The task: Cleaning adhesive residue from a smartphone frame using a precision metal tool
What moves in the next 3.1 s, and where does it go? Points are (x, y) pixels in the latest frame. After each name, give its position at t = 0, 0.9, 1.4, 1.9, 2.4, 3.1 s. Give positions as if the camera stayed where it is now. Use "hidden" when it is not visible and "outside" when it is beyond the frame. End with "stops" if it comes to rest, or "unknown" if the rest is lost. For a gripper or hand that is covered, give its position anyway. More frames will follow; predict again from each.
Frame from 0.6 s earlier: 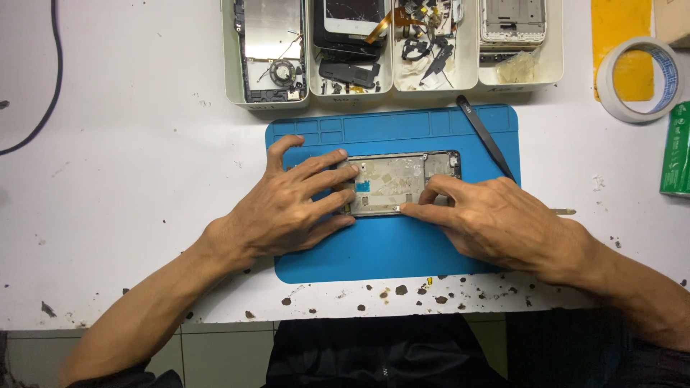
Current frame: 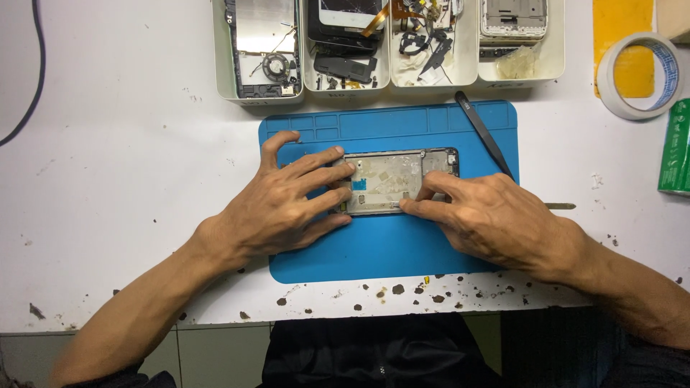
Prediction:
thin metal scraping tool: (558, 206) (571, 203) (562, 206) (571, 199) (562, 208) (572, 203)

